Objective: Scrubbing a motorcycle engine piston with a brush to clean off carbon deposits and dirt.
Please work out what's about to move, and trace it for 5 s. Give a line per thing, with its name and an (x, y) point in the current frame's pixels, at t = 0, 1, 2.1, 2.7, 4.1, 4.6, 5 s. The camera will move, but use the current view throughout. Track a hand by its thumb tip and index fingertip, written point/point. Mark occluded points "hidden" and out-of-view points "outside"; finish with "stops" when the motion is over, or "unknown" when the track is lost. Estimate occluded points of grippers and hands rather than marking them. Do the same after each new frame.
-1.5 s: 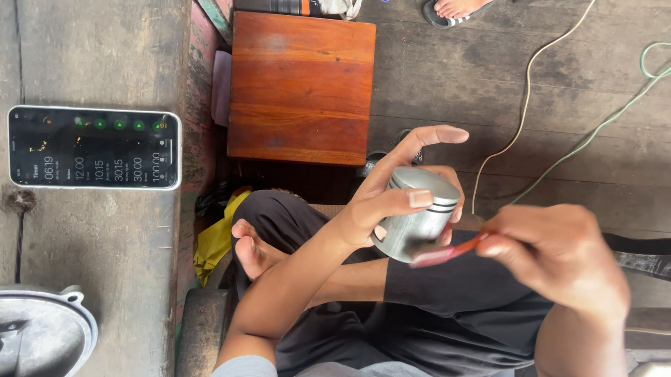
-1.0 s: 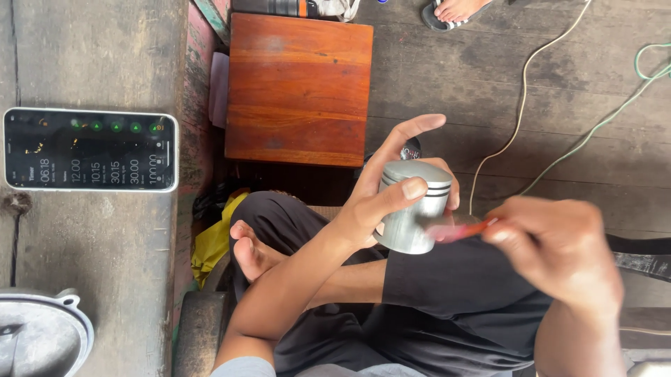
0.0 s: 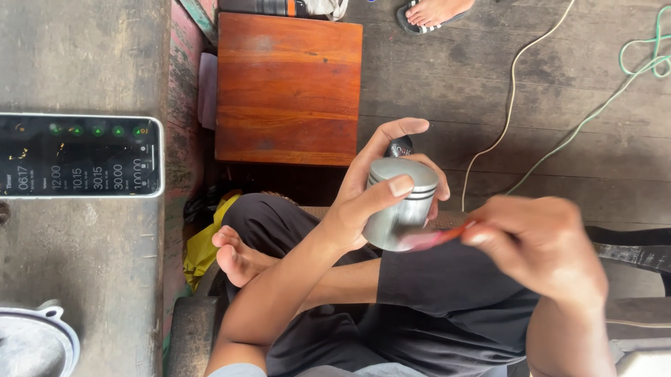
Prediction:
silver metal piston: (399, 204) (401, 208) (408, 214) (409, 191) (396, 222) (404, 217) (417, 215)
red-handled brush: (452, 234) (444, 250) (495, 219) (473, 217) (509, 234) (489, 237) (494, 235)
left hand: (406, 184)/(425, 124) (398, 178)/(437, 124) (414, 206)/(435, 121) (399, 216)/(395, 105) (321, 198)/(428, 116) (361, 210)/(425, 114) (382, 207)/(429, 118)
right hand: (472, 230)/(481, 226) (466, 240)/(479, 239) (498, 218)/(508, 214) (484, 216)/(498, 212) (523, 231)/(525, 215) (495, 235)/(505, 220) (497, 230)/(511, 211)

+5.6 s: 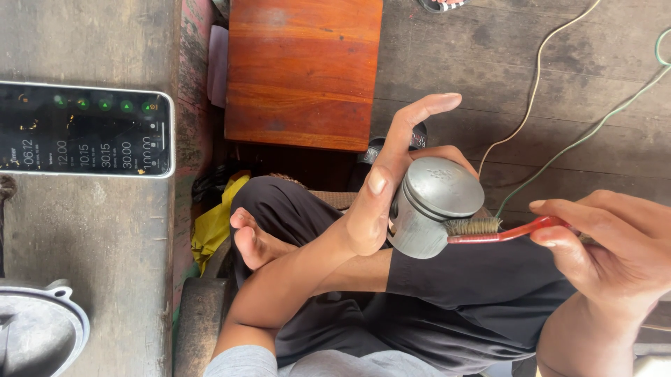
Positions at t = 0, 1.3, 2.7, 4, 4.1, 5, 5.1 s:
silver metal piston: (434, 207) (456, 197) (433, 200) (430, 212) (431, 214) (440, 207) (439, 206)
red-handled brush: (510, 235) (485, 226) (457, 241) (461, 261) (519, 224) (482, 236) (503, 216)
left hand: (381, 172)/(452, 97) (437, 186)/(452, 91) (386, 138)/(455, 107) (393, 161)/(456, 121) (394, 158)/(457, 118) (401, 147)/(466, 111) (402, 145)/(469, 112)
right hand: (522, 227)/(545, 205) (514, 221)/(522, 216) (491, 231)/(495, 226) (493, 253)/(500, 244) (521, 236)/(520, 228) (500, 237)/(505, 225) (513, 223)/(516, 217)

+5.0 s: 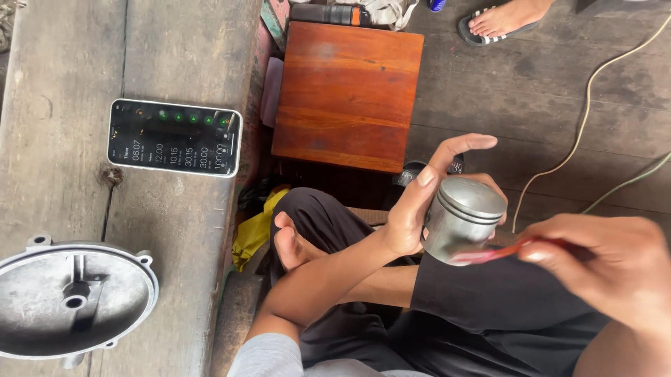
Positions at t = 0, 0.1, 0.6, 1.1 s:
red-handled brush: (506, 251) (527, 234) (502, 251) (500, 255)
right hand: (523, 254)/(529, 243) (536, 241)/(540, 235) (522, 257)/(530, 246) (524, 255)/(533, 249)

